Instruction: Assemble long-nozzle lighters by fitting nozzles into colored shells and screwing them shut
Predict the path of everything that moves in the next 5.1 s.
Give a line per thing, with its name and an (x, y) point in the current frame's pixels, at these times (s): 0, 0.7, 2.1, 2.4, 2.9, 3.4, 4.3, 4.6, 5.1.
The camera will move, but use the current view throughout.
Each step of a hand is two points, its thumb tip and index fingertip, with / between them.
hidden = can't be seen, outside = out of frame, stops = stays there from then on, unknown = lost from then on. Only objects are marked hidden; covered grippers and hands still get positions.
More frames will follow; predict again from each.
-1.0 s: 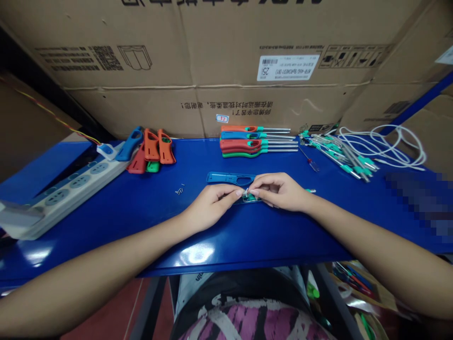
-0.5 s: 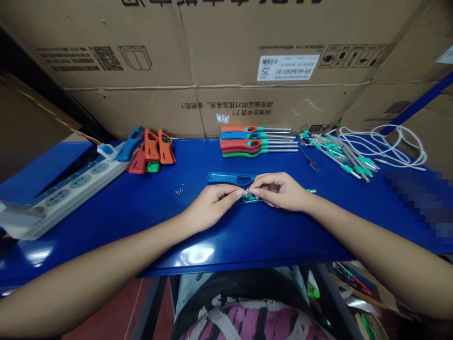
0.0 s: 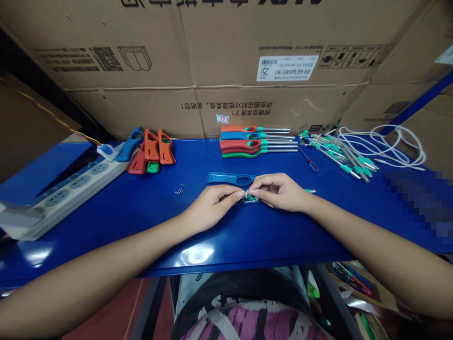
left hand: (245, 194)/(246, 205) (246, 192)/(248, 205) (248, 195)/(245, 200) (248, 194)/(246, 200) (248, 195)/(246, 206) (246, 195)/(249, 199) (246, 194)/(249, 194) (249, 193)/(248, 205) (243, 197)/(239, 196)
right hand: (251, 194)/(251, 197) (248, 197)/(250, 198) (248, 193)/(256, 195) (251, 189)/(258, 191) (247, 192)/(254, 193) (250, 185)/(257, 191) (247, 188)/(254, 191) (246, 191)/(253, 192) (258, 167)/(255, 180)

